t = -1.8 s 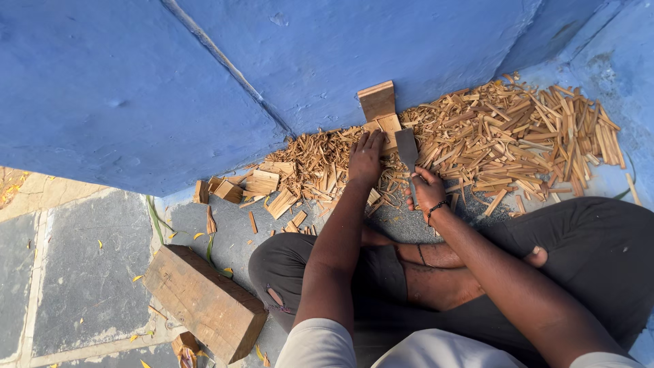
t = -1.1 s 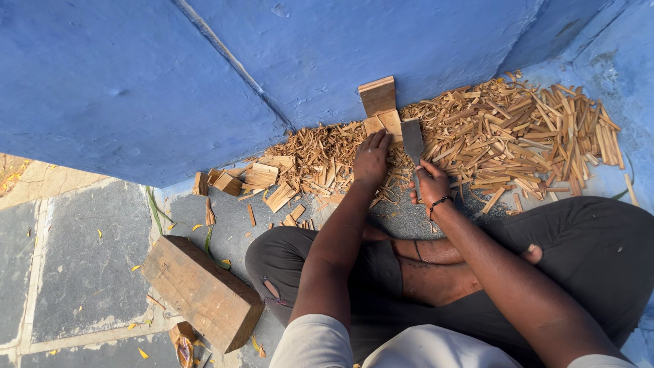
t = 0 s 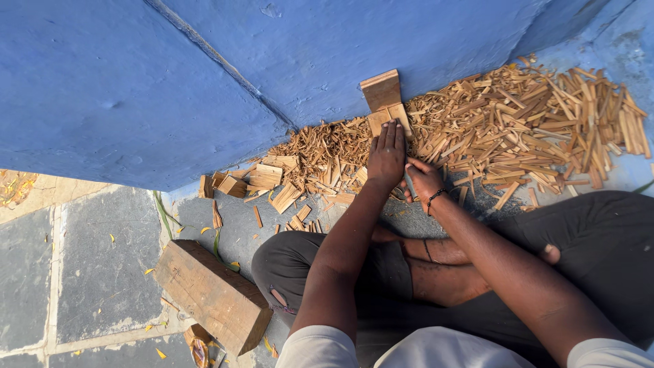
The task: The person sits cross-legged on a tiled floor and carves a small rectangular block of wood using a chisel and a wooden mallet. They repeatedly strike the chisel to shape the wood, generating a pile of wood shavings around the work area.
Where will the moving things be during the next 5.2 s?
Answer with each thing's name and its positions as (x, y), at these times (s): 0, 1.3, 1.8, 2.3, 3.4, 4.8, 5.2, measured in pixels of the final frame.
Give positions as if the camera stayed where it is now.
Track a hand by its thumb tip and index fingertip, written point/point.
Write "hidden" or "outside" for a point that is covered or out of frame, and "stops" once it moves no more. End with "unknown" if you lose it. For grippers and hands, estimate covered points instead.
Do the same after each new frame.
wide-bladed chisel with grey handle: (404, 169) (470, 137) (435, 163) (417, 196) (474, 179) (410, 178) (408, 172)
thin wooden stick: (390, 117) hidden (387, 136) (377, 153) hidden hidden hidden
left hand: (403, 154)/(397, 122) (385, 138)/(392, 131) (382, 131)/(384, 119) (372, 149)/(371, 126) (328, 203)/(321, 197) (529, 136)/(533, 127) (511, 103)/(521, 96)
right hand: (407, 166)/(407, 159) (477, 152)/(472, 145) (445, 190)/(446, 170) (433, 213)/(429, 197) (485, 201)/(490, 178) (427, 203)/(424, 197) (432, 202)/(426, 193)

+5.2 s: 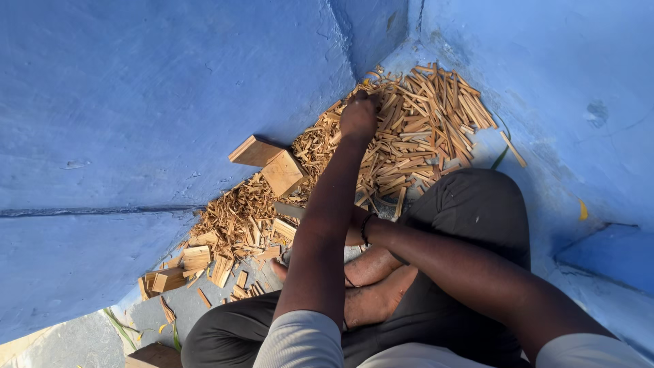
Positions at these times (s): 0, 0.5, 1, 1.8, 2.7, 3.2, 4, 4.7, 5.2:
wide-bladed chisel with grey handle: (298, 213) (313, 218) (327, 224) (317, 181) (322, 177) (311, 186) (313, 195) (317, 201) (304, 204)
thin wooden stick: hidden (383, 96) (350, 135) (278, 174) (274, 173) (272, 172) stops
left hand: (369, 111)/(376, 101) (382, 104)/(381, 103) (342, 134)/(350, 132) (280, 176)/(275, 180) (280, 178)/(276, 177) (279, 182)/(276, 183) (278, 184)/(278, 180) (286, 203)/(276, 181) (312, 218)/(291, 187)
right hand: (328, 232)/(325, 223) (335, 230)/(331, 226) (337, 237)/(323, 216) (319, 199)/(323, 186) (320, 192)/(324, 181) (311, 204)/(316, 190) (320, 209)/(319, 194) (321, 213)/(321, 197) (315, 214)/(313, 202)

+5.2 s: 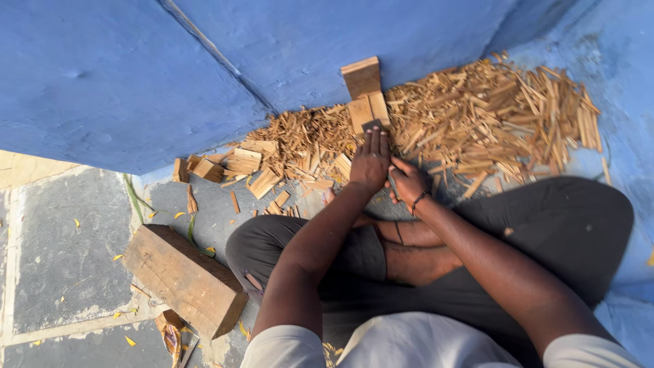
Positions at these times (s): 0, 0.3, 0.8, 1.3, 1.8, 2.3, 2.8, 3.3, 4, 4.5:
wide-bladed chisel with grey handle: (383, 155) (384, 149) (388, 144) (390, 145) (387, 148) (391, 147) (401, 139) (397, 142) (396, 143) (397, 148)
thin wooden stick: (371, 107) (372, 110) (372, 114) (373, 117) (363, 119) (353, 121) (365, 120) (369, 112) (370, 107) (371, 105)
left hand: (386, 171)/(381, 134) (383, 154)/(382, 120) (368, 140)/(365, 107) (373, 119)/(377, 113) (377, 122)/(379, 118) (352, 125)/(354, 119) (356, 122)/(358, 121) (367, 119)/(361, 120) (367, 124)/(368, 118) (369, 125)/(371, 115)
right hand: (391, 169)/(389, 158) (388, 156)/(383, 149) (392, 153)/(392, 141) (401, 156)/(391, 144) (397, 158)/(387, 145) (395, 158)/(397, 145) (401, 151)/(403, 138) (399, 153)/(400, 142) (397, 155)/(399, 143) (399, 159)/(399, 147)

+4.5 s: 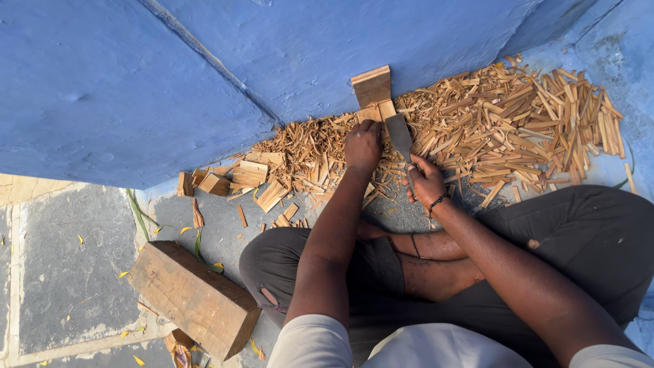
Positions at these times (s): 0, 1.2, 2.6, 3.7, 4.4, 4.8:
wide-bladed chisel with grey handle: (407, 156) (396, 167) (391, 155) (394, 156) (411, 166) (404, 160)
left hand: (378, 134)/(380, 124) (373, 137)/(379, 123) (388, 161)/(388, 138) (374, 139)/(379, 124) (402, 114)/(406, 112) (371, 132)/(375, 116)
right hand: (410, 168)/(409, 156) (400, 178)/(401, 167) (393, 168)/(391, 158) (396, 166)/(395, 157) (408, 181)/(415, 167) (393, 180)/(399, 151)

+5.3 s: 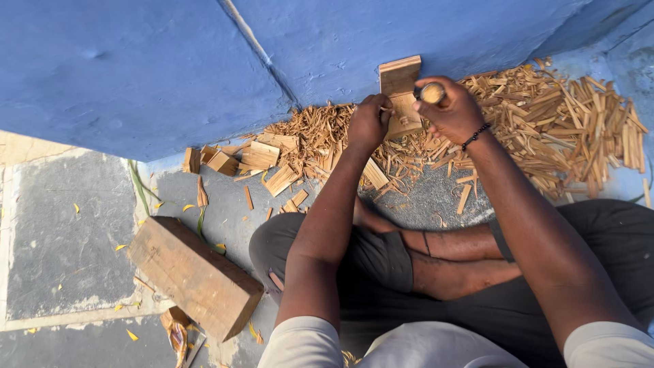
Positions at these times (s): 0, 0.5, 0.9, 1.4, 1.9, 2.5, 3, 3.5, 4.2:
wide-bladed chisel with grey handle: (422, 94) (429, 116) (425, 90) (417, 99) (410, 96) (413, 93) (449, 130) (494, 177) outside
thin wooden stick: (387, 109) (397, 106) (401, 111) (406, 115) hidden hidden (407, 112) (411, 136) (396, 146)
left hand: (391, 111)/(388, 107) (393, 105)/(390, 104) (392, 111)/(391, 109) (404, 114)/(396, 118) (403, 115)/(398, 118) (404, 109)/(397, 116) (394, 102)/(394, 101) (399, 119)/(406, 120) (381, 140)/(386, 142)
right hand: (415, 106)/(420, 87) (408, 94)/(433, 96) (446, 62)/(434, 65) (432, 61)/(422, 78) (432, 60)/(420, 79) (440, 59)/(426, 76) (430, 86)/(429, 101) (535, 139)/(514, 151) outside

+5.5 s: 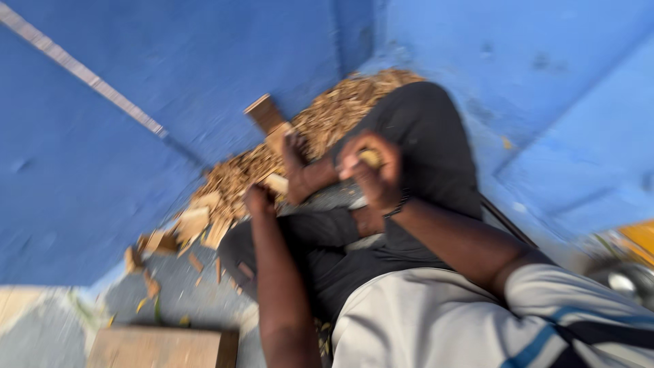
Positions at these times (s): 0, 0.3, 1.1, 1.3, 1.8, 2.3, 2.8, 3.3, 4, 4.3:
wide-bladed chisel with grey handle: (366, 160) (386, 145) (395, 118) (326, 120) (311, 138) (300, 156) (304, 144) (310, 143) (306, 160) (302, 163)
thin wooden stick: hidden hidden hidden (261, 143) (271, 153) (278, 161) (297, 163) (293, 160) (269, 149) (270, 147)
left hand: (258, 177)/(259, 180) (240, 161)/(251, 160) (240, 138)/(250, 140) (242, 137)/(248, 141) (251, 172)/(251, 169) (266, 166)/(270, 163) (291, 171)/(294, 167) (286, 167)/(291, 164) (262, 156)/(265, 152) (269, 156)/(268, 158)
right hand: (351, 159)/(351, 162) (369, 147)/(367, 150) (368, 125)/(380, 115) (305, 132)/(315, 114) (315, 125)/(317, 122) (313, 151)/(306, 154) (317, 144)/(312, 143) (319, 144)/(316, 141) (314, 166)/(316, 175) (306, 171)/(314, 171)

